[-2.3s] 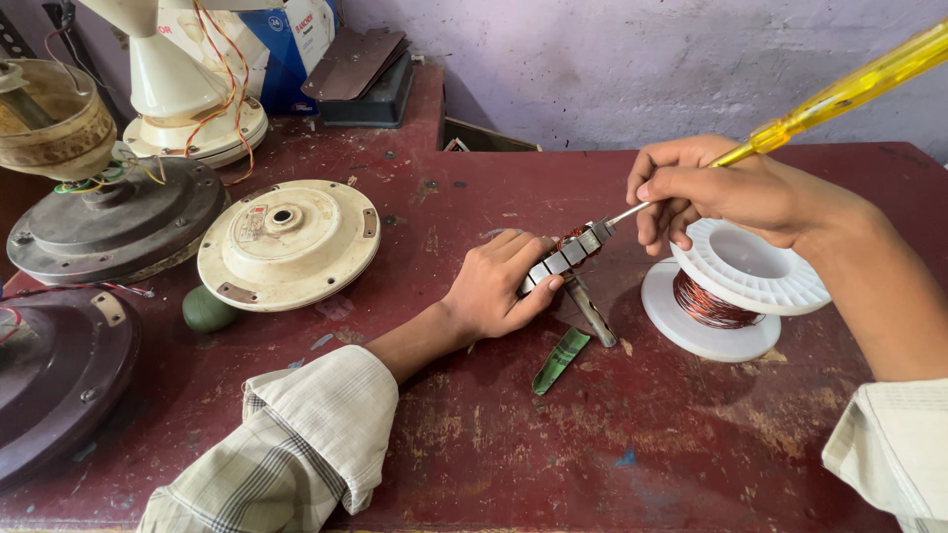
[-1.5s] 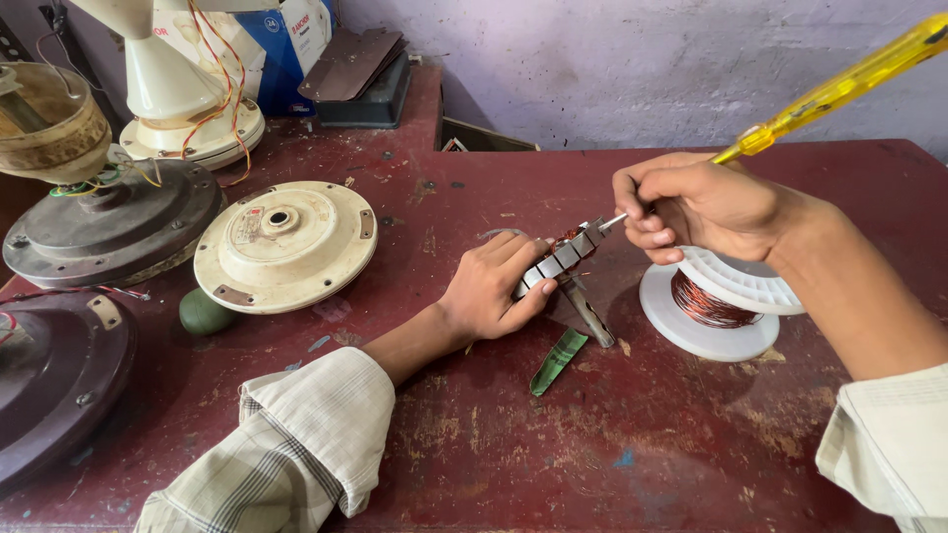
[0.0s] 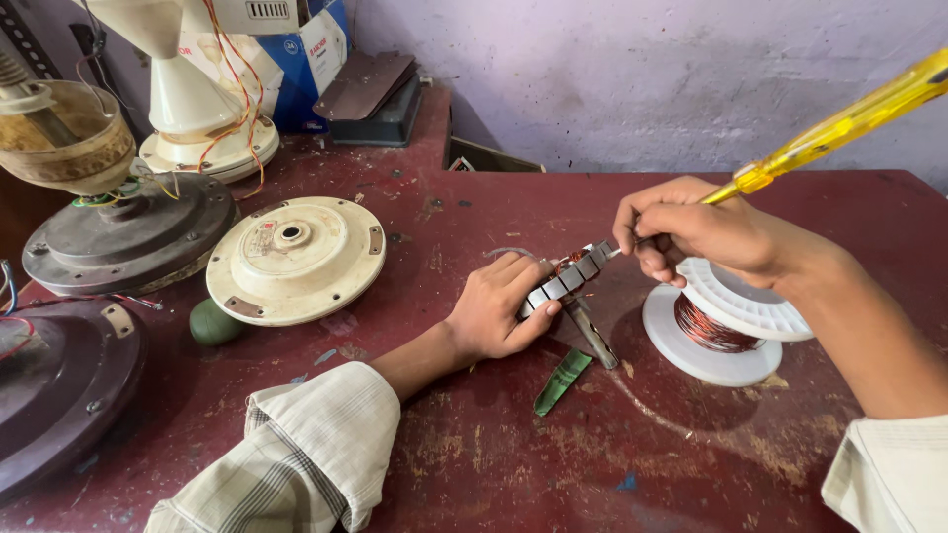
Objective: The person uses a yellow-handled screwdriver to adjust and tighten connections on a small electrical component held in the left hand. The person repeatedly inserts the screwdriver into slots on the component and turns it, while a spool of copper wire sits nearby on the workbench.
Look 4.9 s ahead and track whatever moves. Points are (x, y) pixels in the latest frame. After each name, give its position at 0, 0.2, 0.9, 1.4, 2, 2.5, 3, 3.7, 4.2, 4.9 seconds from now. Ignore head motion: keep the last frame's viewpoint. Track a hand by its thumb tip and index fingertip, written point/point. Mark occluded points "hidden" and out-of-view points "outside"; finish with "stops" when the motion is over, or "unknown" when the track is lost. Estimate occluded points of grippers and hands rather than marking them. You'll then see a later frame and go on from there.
yellow-handled screwdriver: (755, 176) (742, 207) (734, 217) (755, 166) (603, 313) (565, 423) (579, 422) stops
green insulation strip: (561, 382) (561, 382) (561, 382) (561, 382) (561, 382) (561, 382) (561, 382) (553, 403) (639, 223) (606, 253)
right hand: (642, 227)/(638, 257) (631, 241)/(622, 276) (630, 245)/(623, 278) (639, 225)/(643, 240) (628, 354)/(630, 375) (590, 415)/(607, 414) (594, 410)/(581, 366) (561, 391)/(555, 386) (635, 196)/(614, 217) (601, 261)/(603, 242)

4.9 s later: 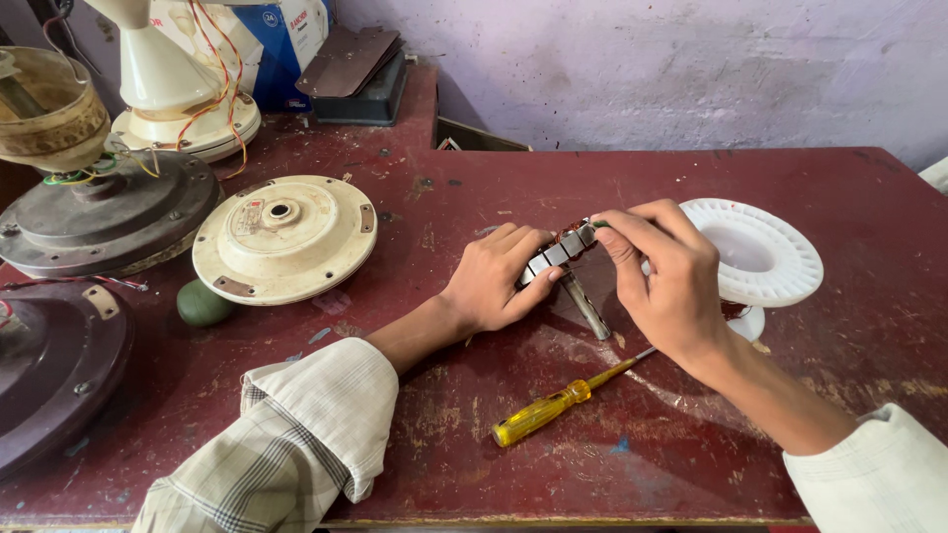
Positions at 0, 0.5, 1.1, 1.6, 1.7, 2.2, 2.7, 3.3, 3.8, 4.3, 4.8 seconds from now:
green insulation strip: (604, 225) (626, 241) (631, 259) (600, 223) (595, 221) (594, 211) (586, 227) (585, 229) (592, 231) hidden hidden
right hand: (599, 233)/(601, 214) (597, 238)/(601, 220) (592, 237)/(595, 222) (596, 232)/(599, 208) (593, 244)/(594, 212) (593, 247)/(596, 195) (600, 250)/(593, 218) (615, 259)/(594, 231) (624, 257)/(601, 224) (618, 241)/(607, 206) (604, 274)/(581, 234)

